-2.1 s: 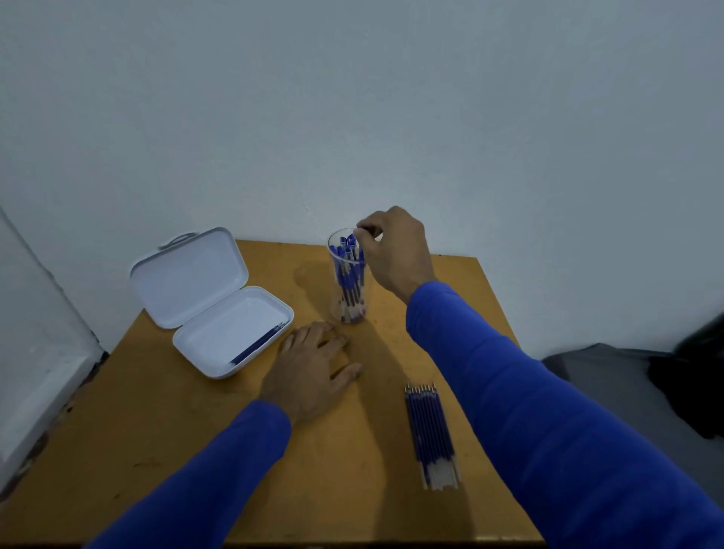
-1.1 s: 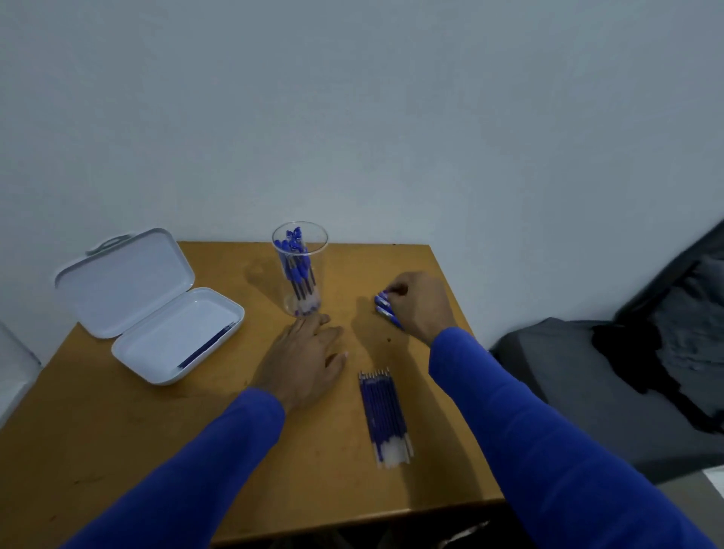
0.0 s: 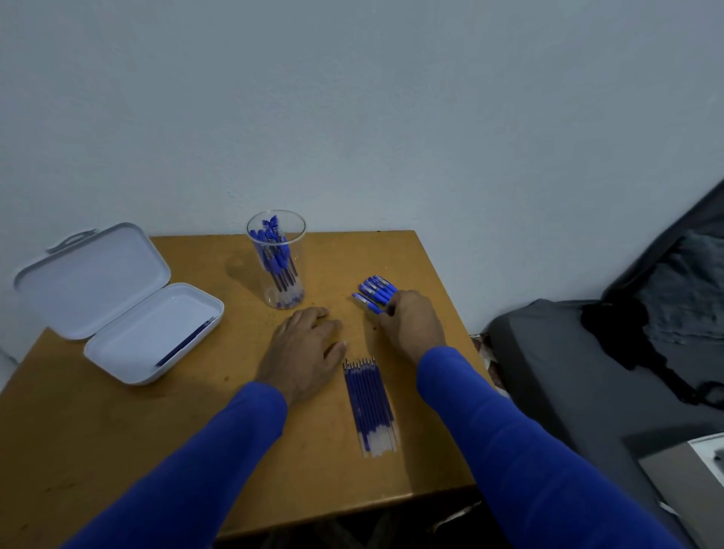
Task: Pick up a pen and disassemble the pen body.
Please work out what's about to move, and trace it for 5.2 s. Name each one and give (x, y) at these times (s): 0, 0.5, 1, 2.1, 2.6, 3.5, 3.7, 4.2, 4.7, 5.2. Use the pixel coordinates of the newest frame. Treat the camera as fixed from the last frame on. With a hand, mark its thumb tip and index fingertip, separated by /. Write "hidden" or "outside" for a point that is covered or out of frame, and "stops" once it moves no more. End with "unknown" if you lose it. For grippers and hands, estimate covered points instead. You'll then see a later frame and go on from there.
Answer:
blue pen with clear barrel: (372, 306) (311, 357) (243, 403) (248, 423) (240, 418) stops
blue pen cap: (359, 298) (302, 314) (270, 369) (282, 397) (300, 380) hidden hidden hidden hidden (277, 410)
left hand: (346, 336)/(339, 314) (286, 354)/(293, 336) (239, 409)/(246, 388) (250, 421)/(261, 413) (247, 418)/(255, 404) stops
right hand: (385, 310)/(390, 313) (301, 349)/(302, 299) (245, 384)/(263, 366) (269, 401)/(268, 400) (289, 382)/(284, 385) (261, 385)/(276, 409) (259, 395)/(271, 414) (269, 390)/(278, 411) (268, 406)/(265, 406) (284, 393)/(278, 395)

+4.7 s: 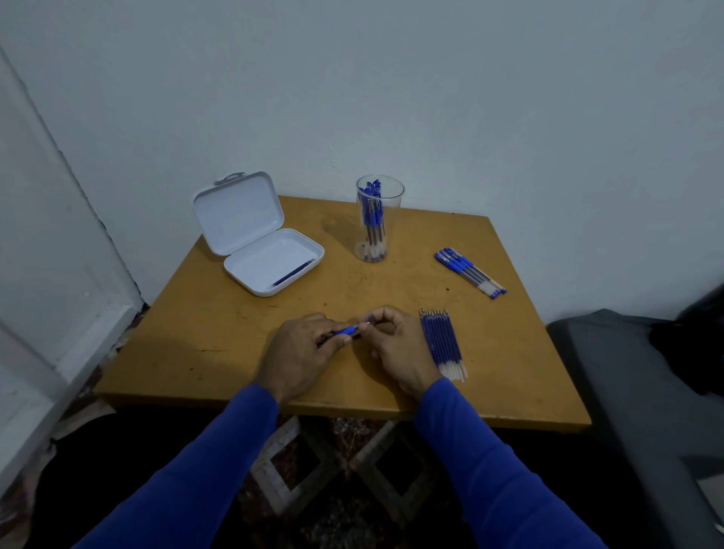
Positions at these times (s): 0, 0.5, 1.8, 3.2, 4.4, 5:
blue pen with clear barrel: (339, 333) (339, 332) (332, 324) (334, 326) (354, 317) (355, 319)
blue ink refill: hidden hidden hidden (401, 299) (456, 332) (452, 336)
left hand: (347, 334)/(350, 322) (348, 333)/(349, 320) (340, 322)/(340, 312) (342, 325)/(343, 314) (362, 315)/(361, 306) (363, 320)/(359, 309)
right hand: (363, 323)/(360, 324) (376, 316)/(370, 318) (373, 305)/(370, 300) (407, 283)/(398, 286) (463, 329)/(462, 326) (456, 331)/(457, 326)

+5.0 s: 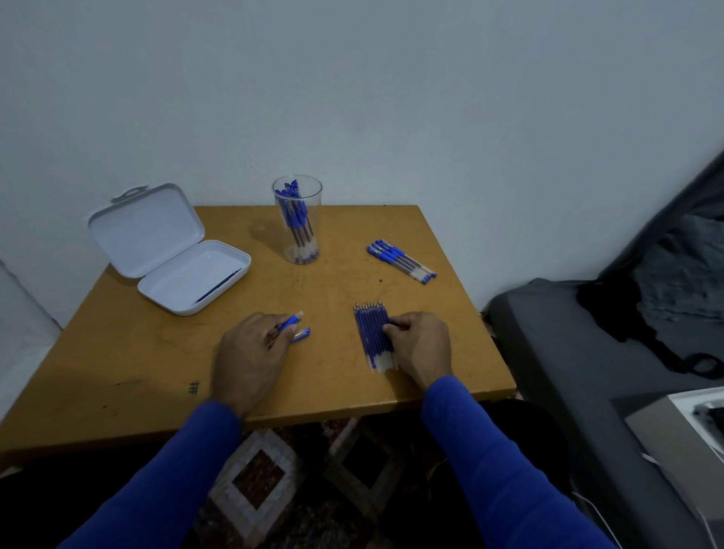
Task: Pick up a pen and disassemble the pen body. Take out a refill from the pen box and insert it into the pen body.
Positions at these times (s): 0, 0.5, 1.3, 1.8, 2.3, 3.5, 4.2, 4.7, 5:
blue pen with clear barrel: (284, 325) (285, 323) (145, 309) (137, 314) (141, 315) (276, 338) stops
blue ink refill: (387, 326) (385, 324) (206, 290) (204, 294) hidden hidden hidden hidden hidden
blue ink refill: (218, 285) (218, 285) (218, 285) (218, 285) (201, 292) (327, 289) (330, 297) (330, 302) (317, 315)
left hand: (292, 324)/(288, 314) (293, 321)/(289, 309) (155, 307)/(150, 304) (143, 309)/(142, 305) (147, 311)/(146, 310) (283, 336)/(287, 324) stops
right hand: (389, 321)/(391, 316) (386, 315)/(388, 314) (226, 274)/(214, 275) (209, 291)/(202, 286) (205, 278)/(198, 279) (321, 288)/(314, 302) (321, 296)/(314, 308) (319, 303)/(309, 314) (310, 307)/(308, 323)

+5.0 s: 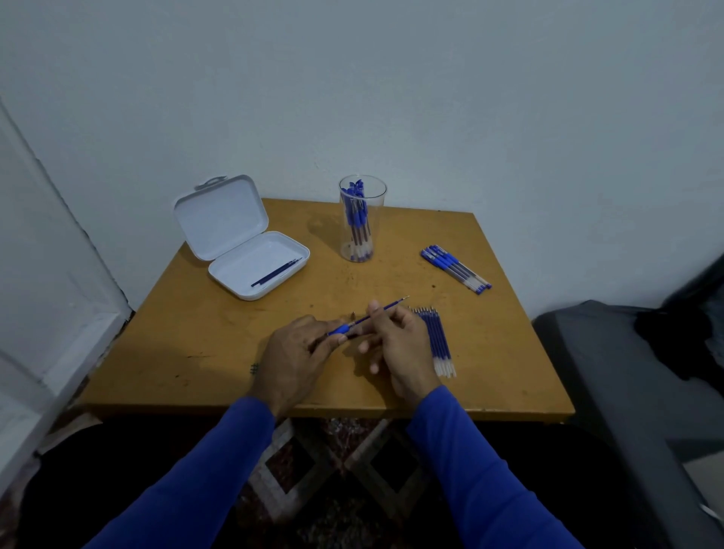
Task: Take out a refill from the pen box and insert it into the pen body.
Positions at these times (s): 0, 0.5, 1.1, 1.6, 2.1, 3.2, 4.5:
right hand: (370, 305)/(366, 320) (361, 319)/(357, 329) (351, 308)/(350, 305) (367, 313)/(360, 307) (361, 321)/(354, 319) (356, 316)/(354, 318) (358, 322)/(358, 306)

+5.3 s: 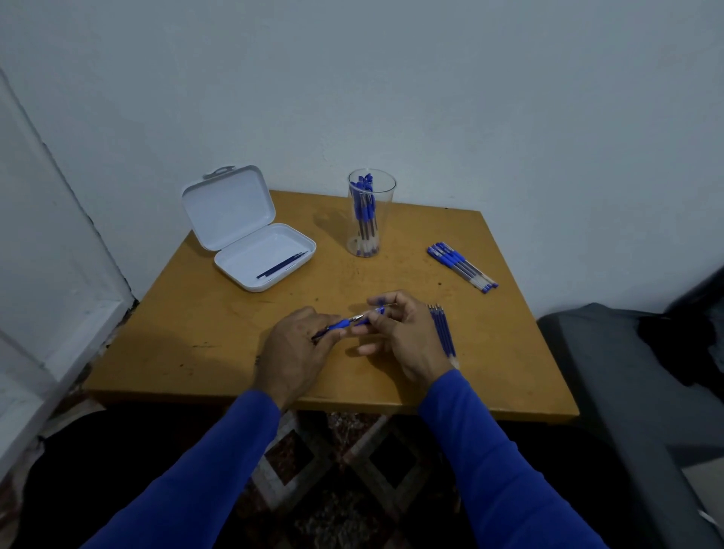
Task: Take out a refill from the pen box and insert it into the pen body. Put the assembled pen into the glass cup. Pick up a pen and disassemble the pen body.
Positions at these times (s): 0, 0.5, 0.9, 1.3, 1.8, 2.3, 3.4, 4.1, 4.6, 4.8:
blue pen with clear barrel: (334, 327) (336, 328) (336, 329) (337, 321) (389, 213) (387, 147) hidden hidden hidden hidden
blue pen cap: (374, 314) (364, 316) (364, 316) (362, 307) (405, 187) (397, 122) hidden hidden hidden hidden
blue pen with clear barrel: hidden hidden hidden hidden hidden hidden hidden (445, 268) (423, 275) (380, 300)
blue pen cap: hidden hidden hidden hidden hidden hidden hidden (435, 253) (416, 239) (392, 261)
left hand: (341, 327)/(343, 315) (340, 328)/(345, 313) (338, 329)/(346, 312) (344, 323)/(344, 304) (373, 286)/(363, 269) (380, 279)/(373, 266) (409, 278)/(406, 262) (423, 278)/(419, 265) (394, 270)/(397, 263) (372, 291)/(381, 282)
right hand: (371, 313)/(371, 299) (360, 316)/(369, 308) (358, 318)/(366, 311) (354, 307)/(361, 294) (402, 188)/(402, 174) (400, 129)/(394, 113) (455, 241)/(450, 243) (455, 271)/(455, 268) (421, 273)/(421, 273) (378, 296)/(386, 295)

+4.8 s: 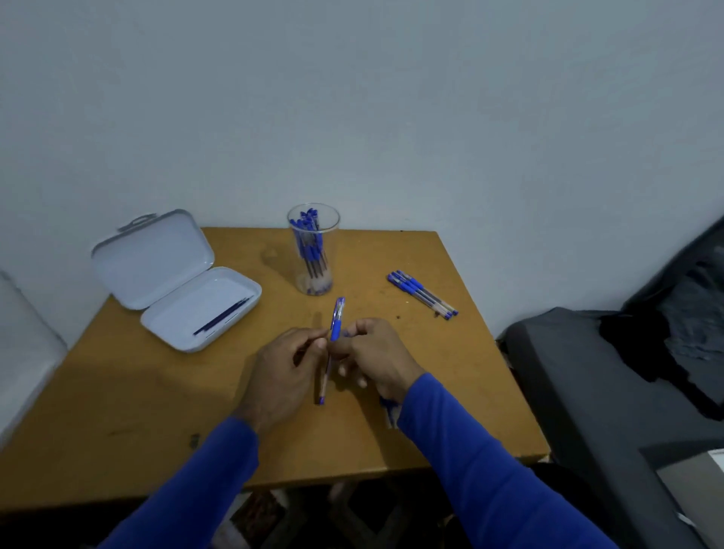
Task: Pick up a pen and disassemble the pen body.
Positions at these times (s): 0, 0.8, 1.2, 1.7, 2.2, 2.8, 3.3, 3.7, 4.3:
blue pen with clear barrel: (331, 350) (290, 392) (286, 386) (287, 386) (289, 389) (282, 384) (281, 386) (284, 394) (288, 394)
blue pen cap: (338, 309) (308, 370) (305, 374) (306, 376) (308, 379) (330, 365) (308, 394) (308, 394) hidden
left hand: (321, 340)/(331, 328) (286, 397)/(295, 378) (286, 386)/(296, 383) (285, 387)/(298, 378) (283, 386)/(296, 372) (280, 382)/(287, 365) (281, 384)/(288, 366) (289, 391)/(295, 369) (288, 391)/(297, 375)
right hand: (329, 346)/(338, 342) (299, 367)/(300, 380) (298, 371)/(296, 372) (301, 372)/(298, 370) (306, 371)/(301, 371) (326, 359)/(326, 357) (316, 355)/(322, 352) (306, 361)/(310, 385) (309, 382)/(306, 373)

